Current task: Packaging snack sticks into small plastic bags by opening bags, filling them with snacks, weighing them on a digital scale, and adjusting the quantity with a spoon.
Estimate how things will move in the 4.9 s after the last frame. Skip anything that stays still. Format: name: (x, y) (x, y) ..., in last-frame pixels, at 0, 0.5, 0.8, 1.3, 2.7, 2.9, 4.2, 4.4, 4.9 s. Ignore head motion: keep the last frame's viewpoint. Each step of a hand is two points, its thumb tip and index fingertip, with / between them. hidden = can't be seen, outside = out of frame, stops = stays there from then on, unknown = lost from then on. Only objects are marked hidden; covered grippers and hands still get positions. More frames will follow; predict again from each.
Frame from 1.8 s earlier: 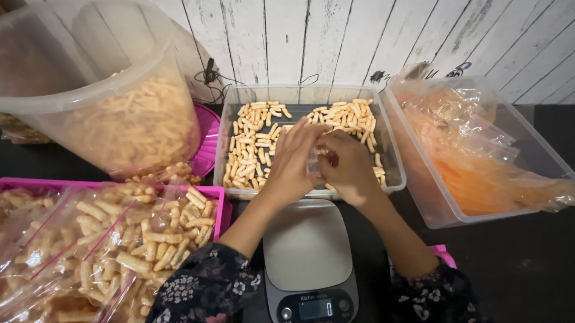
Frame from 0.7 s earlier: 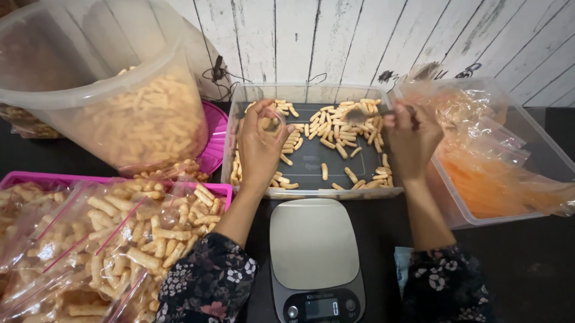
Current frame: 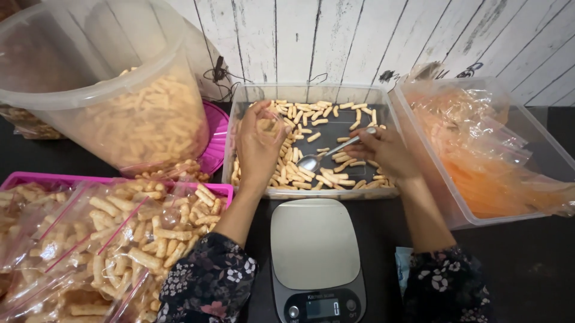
metal spoon: (334, 150) (338, 152) (341, 134) (351, 117) (338, 135) (326, 136) (347, 138) (345, 128) (371, 119)
small clear zip bag: (269, 127) (280, 145) (296, 151) (272, 128) (303, 150) (301, 148) (283, 136) (297, 146) (291, 159)
left hand: (292, 130)/(271, 104) (281, 148)/(280, 133) (305, 167)/(300, 141) (290, 137)/(272, 112) (315, 161)/(306, 134) (318, 161)/(306, 131) (298, 151)/(289, 120) (309, 157)/(300, 125) (293, 137)/(297, 111)
right hand: (363, 135)/(352, 136) (373, 127)/(362, 126) (369, 119)/(364, 111) (387, 116)/(376, 113) (362, 116)/(354, 114) (344, 125)/(334, 123) (392, 112)/(381, 109) (386, 105)/(379, 106) (407, 105)/(409, 95)

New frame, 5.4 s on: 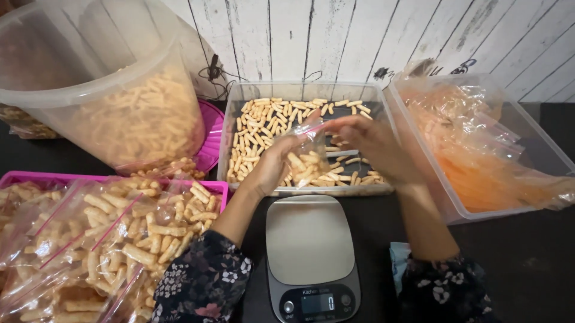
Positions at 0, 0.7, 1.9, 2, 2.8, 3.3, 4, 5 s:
small clear zip bag: (306, 157) (315, 222) (308, 222) (309, 221) (197, 139) (179, 157) (196, 167) (181, 168)
left hand: (305, 132)/(323, 120) (317, 204)/(321, 189) (296, 188)/(298, 173) (307, 203)/(312, 172) (182, 129)/(181, 123) (154, 163)/(157, 159) (184, 151)/(195, 144) (295, 160)/(302, 151)
right hand: (337, 125)/(326, 120) (321, 199)/(320, 192) (318, 197)/(328, 189) (321, 193)/(327, 184) (333, 140)/(334, 136) (345, 139)/(345, 135) (341, 142)/(341, 139) (531, 153)/(508, 150)

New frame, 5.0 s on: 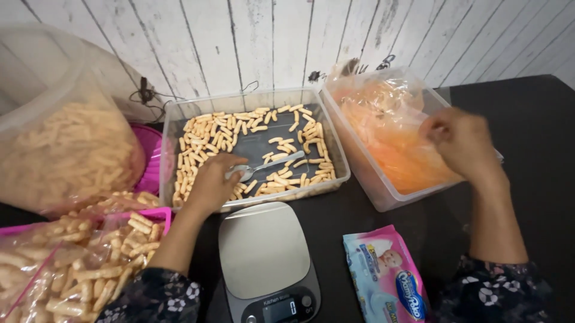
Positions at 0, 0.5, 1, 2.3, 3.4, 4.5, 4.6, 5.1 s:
small clear zip bag: hidden hidden (407, 106) (378, 135) (263, 129) (265, 142) (264, 151) (243, 145)
left hand: (242, 172)/(247, 162) (242, 177)/(250, 166) (245, 177)/(253, 167) (322, 154)/(330, 119) (259, 141)/(262, 129) (264, 176)/(256, 118) (274, 173)/(257, 115) (249, 152)/(245, 135)
right hand: (443, 133)/(425, 134) (385, 137)/(385, 141) (429, 94)/(433, 104) (396, 147)/(393, 142) (266, 137)/(269, 134) (268, 147)/(266, 135) (260, 156)/(260, 146) (276, 148)/(275, 143)

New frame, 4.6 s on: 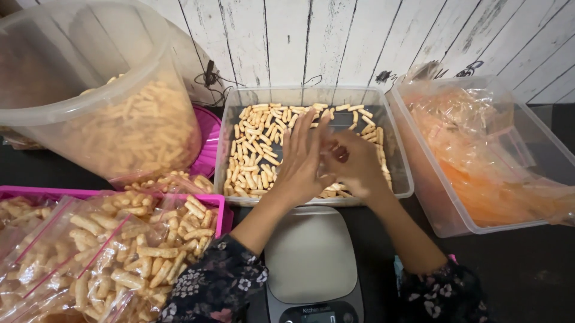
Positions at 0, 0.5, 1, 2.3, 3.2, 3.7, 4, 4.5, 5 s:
metal spoon: (322, 167) (322, 167) (319, 151) (336, 132) (380, 114) (355, 163) (354, 148) (325, 142) (378, 111)
small clear zip bag: (325, 153) (303, 142) (280, 126) (282, 137) (292, 138) (294, 148) (289, 150) (304, 152) (296, 154)
left hand: (333, 177)/(327, 113) (308, 151)/(308, 133) (289, 126)/(282, 108) (285, 148)/(282, 135) (315, 151)/(301, 129) (301, 163)/(299, 148) (297, 165)/(293, 149) (321, 166)/(309, 141) (304, 133)/(299, 111)
right hand: (320, 157)/(321, 146) (335, 149)/(334, 144) (351, 142)/(343, 139) (385, 112)/(376, 104) (413, 107)/(408, 104) (369, 142)/(364, 140) (381, 126)/(378, 121) (334, 135)/(334, 126) (420, 98)/(419, 94)

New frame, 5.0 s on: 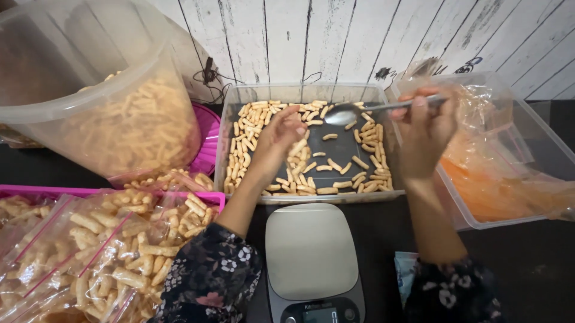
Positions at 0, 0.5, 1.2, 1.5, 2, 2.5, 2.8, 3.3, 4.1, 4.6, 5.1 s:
metal spoon: (379, 108) (339, 156) (364, 121) (367, 110) (341, 156) (329, 158) (321, 160) stops
small clear zip bag: (296, 151) (296, 154) (299, 143) (294, 144) (301, 161) (330, 196) (325, 245) (326, 258) (328, 250) (304, 175) (161, 160)
left hand: (305, 130)/(299, 108) (289, 135)/(302, 106) (312, 150)/(301, 105) (312, 150)/(293, 104) (297, 147)/(312, 108) (328, 164)/(335, 114) (306, 218)/(318, 209) (303, 215)/(307, 210) (319, 229)/(325, 224) (297, 254)/(266, 192) (240, 276)/(238, 266)
right hand: (421, 94)/(420, 90) (359, 134)/(358, 130) (402, 100)/(396, 95) (405, 103)/(409, 100) (367, 141)/(367, 130) (336, 164)/(336, 155) (330, 222)/(327, 207) (353, 202)/(351, 195) (326, 233)/(323, 220) (327, 152)/(324, 159) (184, 139)/(186, 137)

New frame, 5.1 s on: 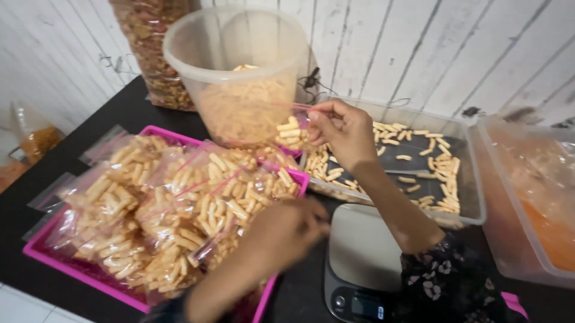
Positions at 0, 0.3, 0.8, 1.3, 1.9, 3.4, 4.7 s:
small clear zip bag: (286, 127) (263, 132) (226, 144) (227, 142) stops
small clear zip bag: hidden hidden hidden hidden hidden outside (396, 154)
left hand: (327, 228)/(324, 222) (255, 147)/(236, 103) (200, 141)/(211, 141) (308, 113)/(324, 104) (359, 156)/(367, 154) (388, 165)/(396, 158) (392, 166)/(382, 174)
right hand: (311, 115)/(310, 115) (285, 114)/(283, 113) (329, 133)/(327, 122) (429, 148)/(427, 141) outside outside (414, 159)/(402, 156)

